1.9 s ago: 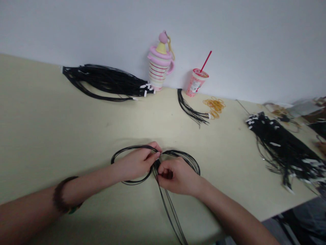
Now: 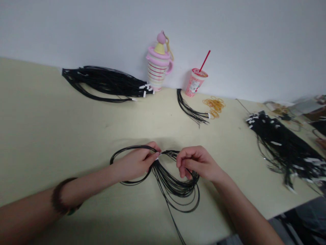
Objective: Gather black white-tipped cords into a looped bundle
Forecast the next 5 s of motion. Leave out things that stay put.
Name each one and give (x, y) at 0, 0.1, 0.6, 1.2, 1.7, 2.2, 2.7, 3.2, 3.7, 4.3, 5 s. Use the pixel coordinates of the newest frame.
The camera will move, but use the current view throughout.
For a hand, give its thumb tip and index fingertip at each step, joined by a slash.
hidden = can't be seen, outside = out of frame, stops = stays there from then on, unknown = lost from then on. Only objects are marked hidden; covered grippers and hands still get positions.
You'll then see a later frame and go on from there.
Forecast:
right hand: (181, 163)/(179, 167) (181, 161)/(177, 165) (239, 153)/(240, 155) (173, 181)/(169, 182) (163, 188)/(167, 192) (157, 174)/(168, 184) (162, 171)/(162, 180) (159, 174)/(159, 181) (165, 175)/(165, 176) (254, 128)/(247, 125) (186, 151)/(175, 141)

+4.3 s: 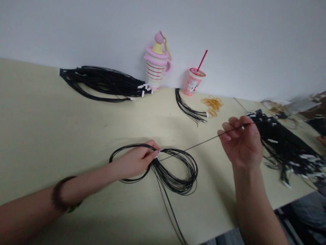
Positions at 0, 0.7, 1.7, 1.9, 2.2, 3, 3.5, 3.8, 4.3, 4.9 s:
right hand: (249, 125)/(242, 122) (184, 149)/(173, 139) (173, 153)/(165, 147) (173, 153)/(165, 147) (173, 157)/(164, 150) (170, 154)/(165, 150) (170, 153)/(164, 151) (169, 154)/(163, 150) (167, 153)/(164, 152) (165, 155)/(163, 155)

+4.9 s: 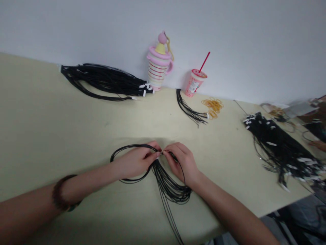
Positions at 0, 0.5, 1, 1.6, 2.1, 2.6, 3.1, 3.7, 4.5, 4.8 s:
right hand: (166, 155)/(164, 155) (166, 156)/(163, 158) (171, 158)/(167, 159) (171, 166)/(167, 165) (159, 185)/(162, 183) (177, 186)/(177, 191) (170, 194)/(174, 197) (157, 170)/(159, 177) (252, 135)/(248, 132) (207, 139)/(210, 116)

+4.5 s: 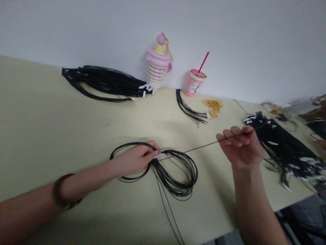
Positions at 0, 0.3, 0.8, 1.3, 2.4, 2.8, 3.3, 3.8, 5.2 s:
right hand: (251, 134)/(247, 131) (206, 138)/(208, 116) (185, 151)/(181, 144) (177, 154)/(171, 151) (167, 151)/(164, 151) (166, 152)/(164, 152) (164, 152)/(166, 152) (165, 151)/(168, 153) (175, 163)/(172, 163)

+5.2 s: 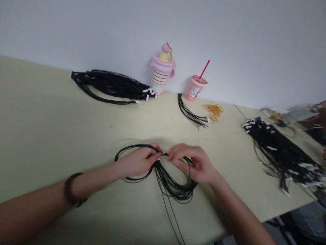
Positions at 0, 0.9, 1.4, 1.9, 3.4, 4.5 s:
right hand: (177, 165)/(174, 165) (182, 211)/(184, 206) (171, 190)/(167, 192) (167, 186)/(165, 183) (173, 153)/(168, 150) (170, 157)/(164, 153)

